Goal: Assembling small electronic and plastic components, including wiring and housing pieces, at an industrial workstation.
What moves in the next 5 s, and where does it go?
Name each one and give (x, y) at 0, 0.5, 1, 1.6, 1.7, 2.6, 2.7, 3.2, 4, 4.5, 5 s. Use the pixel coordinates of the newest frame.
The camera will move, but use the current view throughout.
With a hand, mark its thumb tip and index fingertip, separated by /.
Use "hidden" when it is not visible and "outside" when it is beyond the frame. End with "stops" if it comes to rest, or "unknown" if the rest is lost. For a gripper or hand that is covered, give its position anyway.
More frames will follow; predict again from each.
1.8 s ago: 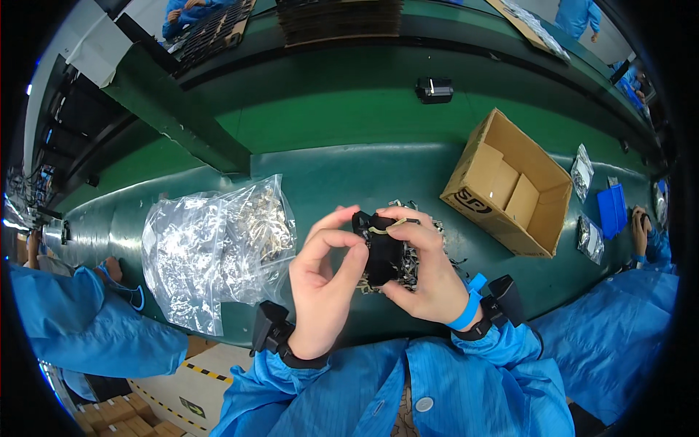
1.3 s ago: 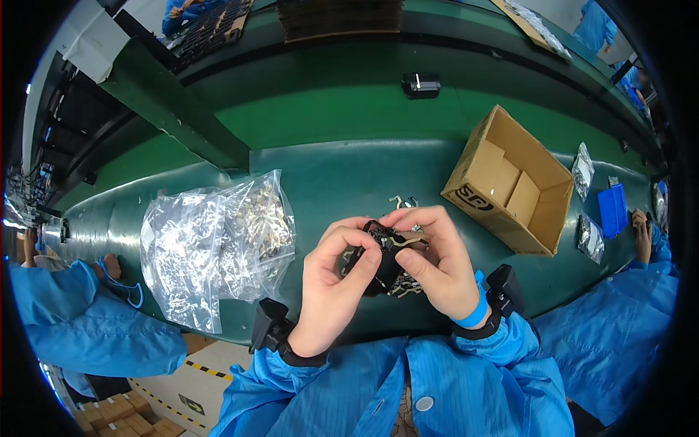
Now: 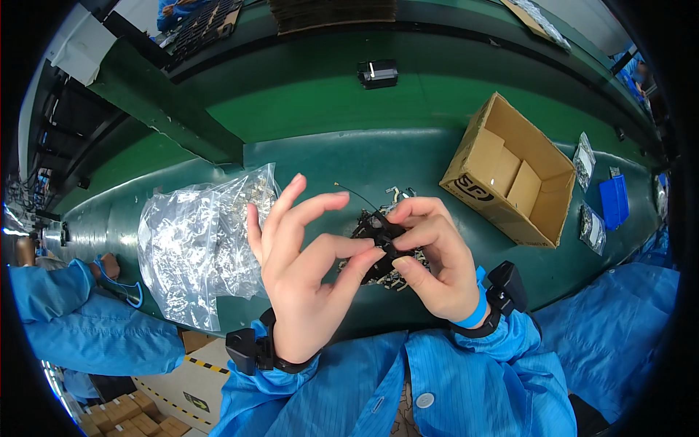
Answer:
black plastic housing: (379, 246) (380, 244) (381, 245) (410, 263) (406, 265) (397, 258) (391, 255) (356, 130) (340, 82) (311, 82) (311, 82)
black plastic housing: (378, 74) (378, 74) (378, 74) (378, 74) (378, 74) (378, 74) (378, 74) (378, 74) (261, 77) (268, 55) (370, 203)
left hand: (368, 251)/(358, 251) (361, 253)/(357, 241) (365, 257)/(382, 248) (389, 260)/(385, 247) (385, 262)/(379, 250) (371, 257)/(368, 243) (372, 251)/(368, 236) (332, 94)/(326, 76) (282, 79)/(244, 78) (303, 58)/(252, 44) (373, 218)/(349, 136)
right hand: (395, 265)/(399, 247) (394, 269)/(400, 253) (398, 261)/(397, 231) (400, 252)/(411, 220) (397, 255)/(404, 223) (389, 247)/(393, 213) (387, 243)/(388, 208) (379, 136)/(385, 134) (358, 102)/(377, 85) (371, 100)/(397, 69) (388, 222)/(392, 191)

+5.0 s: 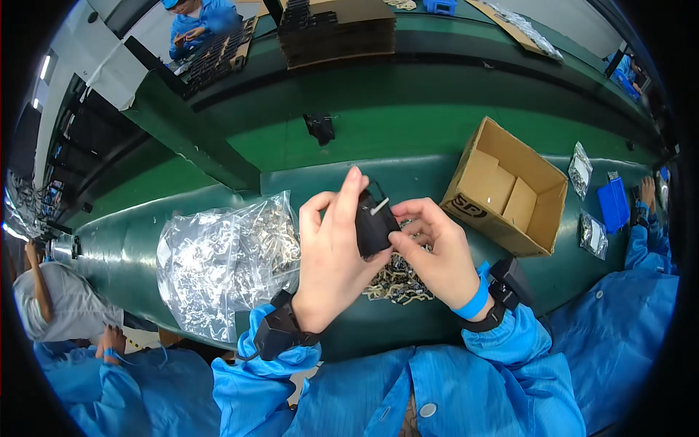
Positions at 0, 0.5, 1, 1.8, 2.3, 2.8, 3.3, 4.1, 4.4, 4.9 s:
black plastic housing: (375, 224) (374, 238) (336, 215) (331, 221) stops
thin flex ribbon cable: hidden hidden hidden hidden hidden (421, 213) (435, 234) (428, 250) (444, 232) (478, 227)
left hand: (379, 239)/(355, 168) (407, 267)/(345, 219) (356, 236)/(319, 178) (385, 264)/(383, 256) (383, 249)/(381, 242) (391, 232)/(392, 221) (419, 253)/(423, 254) (418, 249)/(421, 246) (424, 248)/(421, 241) (444, 217)/(449, 213)
right hand: (392, 241)/(394, 214) (382, 238)/(363, 241) (438, 261)/(436, 249) (414, 257)/(416, 247) (437, 232)/(442, 225) (426, 220)/(430, 220) (437, 229)/(439, 229) (431, 257)/(433, 254) (438, 244)/(440, 242) (463, 241)/(469, 236)

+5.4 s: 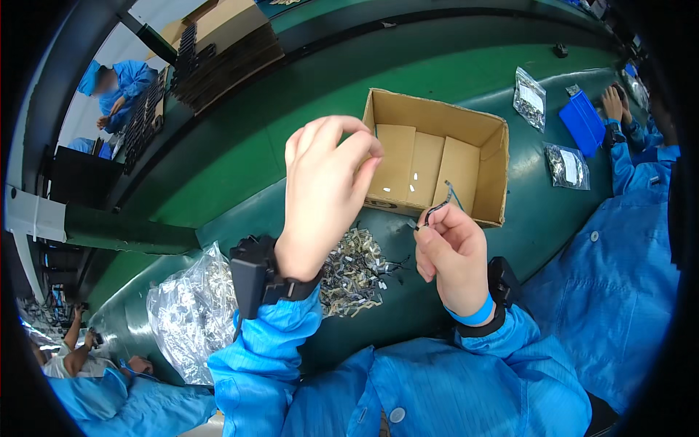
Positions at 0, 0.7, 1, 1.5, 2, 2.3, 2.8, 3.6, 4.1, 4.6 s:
black plastic housing: (256, 256) (256, 256) (256, 256) (261, 254) (281, 266) (289, 264) (291, 262) stops
thin flex ribbon cable: (436, 206) (323, 288) (271, 295) (217, 299) (252, 257) (263, 250) (265, 251) (266, 260) (262, 263) (261, 266)
left hand: (369, 163)/(372, 156) (310, 318)/(312, 306) (279, 329)/(271, 326) (216, 308)/(218, 302) (235, 306)/(249, 269) (242, 301)/(266, 261) (248, 301)/(272, 264) (256, 314)/(283, 276) (246, 326)/(273, 280) (248, 340)/(273, 279)
right hand: (421, 231)/(425, 226) (335, 297)/(337, 305) (289, 301)/(297, 295) (281, 260)/(243, 231) (288, 298)/(283, 233) (293, 297)/(292, 231) (295, 297)/(293, 232) (306, 290)/(291, 223) (307, 285)/(289, 228) (310, 282)/(291, 228)

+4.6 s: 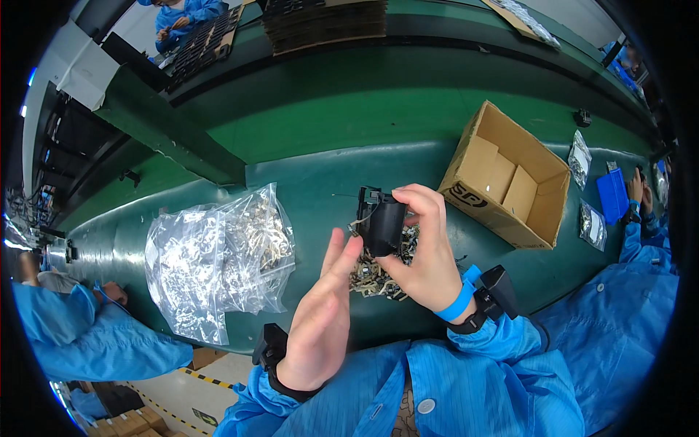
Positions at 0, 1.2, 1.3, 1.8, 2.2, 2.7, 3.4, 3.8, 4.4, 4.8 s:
black plastic housing: (381, 223) (375, 234) (375, 235) (375, 236) (376, 235) (367, 246) (370, 243) (373, 238) (376, 240) (376, 244)
thin flex ribbon cable: (362, 219) (348, 216) (350, 215) (352, 218) (360, 223) (356, 216) (357, 223) (357, 220) (376, 216) (382, 217)
left hand: (335, 298)/(352, 239) (359, 308)/(350, 230) (361, 311)/(348, 231) (334, 306)/(347, 234) (325, 307)/(351, 244) (324, 300)/(351, 238) (328, 311)/(360, 243) (302, 310)/(358, 248) (299, 292)/(366, 243) (294, 282)/(357, 248)
right hand: (381, 254)/(398, 192) (377, 266)/(392, 204) (377, 267)/(391, 206) (377, 274)/(393, 200) (376, 276)/(393, 200) (372, 286)/(380, 214) (378, 276)/(384, 215) (391, 268)/(383, 217) (383, 277)/(393, 219) (388, 278)/(391, 221)

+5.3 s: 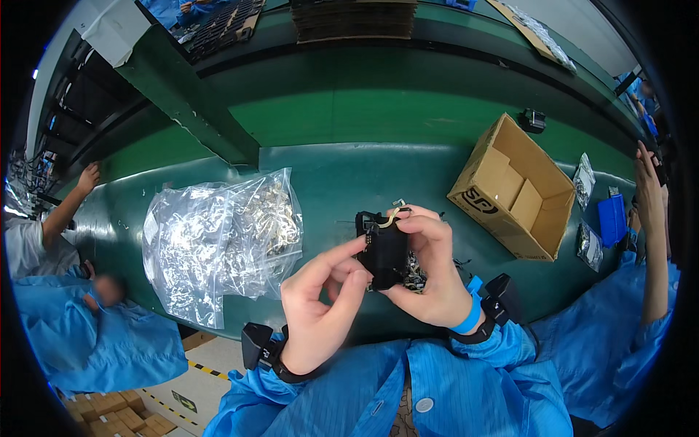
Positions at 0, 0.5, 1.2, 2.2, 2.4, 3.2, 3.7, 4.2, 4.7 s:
black plastic housing: (383, 250) (381, 259) (386, 261) (381, 254) (383, 252) (388, 264) (353, 119) (302, 111) (276, 112)
thin flex ribbon cable: (390, 219) (386, 235) (399, 255) hidden hidden hidden hidden hidden hidden
left hand: (359, 273)/(358, 242) (364, 261)/(368, 247) (372, 262)/(371, 260) (369, 259)/(361, 248) (373, 261)/(371, 251) (368, 275)/(372, 256) (331, 119)/(327, 114) (293, 108)/(288, 108) (358, 95)/(340, 79)
right hand: (383, 285)/(398, 224) (385, 287)/(399, 236) (398, 268)/(397, 247) (392, 280)/(398, 263) (392, 282)/(398, 257) (384, 292)/(404, 215) (412, 239)/(459, 170) (434, 245)/(455, 196) (433, 244)/(441, 212)

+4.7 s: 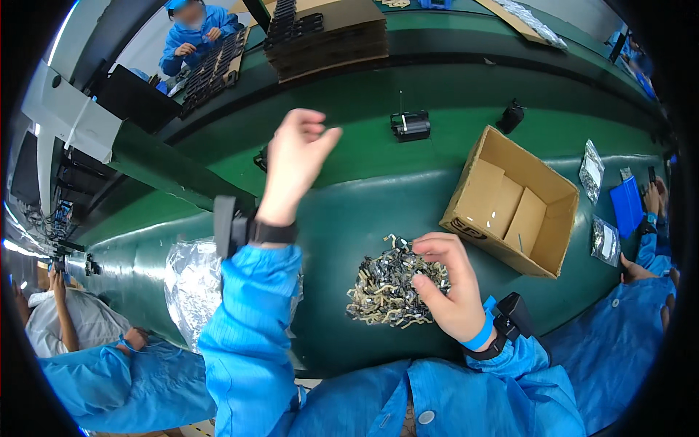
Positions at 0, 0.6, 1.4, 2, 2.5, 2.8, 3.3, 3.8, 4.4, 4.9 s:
black plastic housing: (411, 126) (395, 124) (329, 185) (341, 249) stops
thin flex ribbon cable: hidden hidden hidden hidden (434, 308) (433, 290) (425, 274) (421, 267) (432, 278) (469, 273)
left hand: (334, 133)/(316, 118) (389, 134)/(373, 112) (354, 172)/(335, 135) (343, 247)/(329, 223) (404, 292)/(408, 279) (395, 281)/(393, 281) (406, 296)/(399, 270) (411, 296)/(410, 291) (411, 291)/(408, 284) (437, 274)/(442, 267)
right hand: (420, 278)/(425, 245) (429, 278)/(429, 262) (423, 272)/(423, 269) (408, 274)/(414, 273) (430, 287)/(414, 293) (451, 277)/(426, 267) (433, 283)/(427, 273) (426, 288)/(424, 279) (428, 297)/(433, 291) (454, 288)/(462, 281)

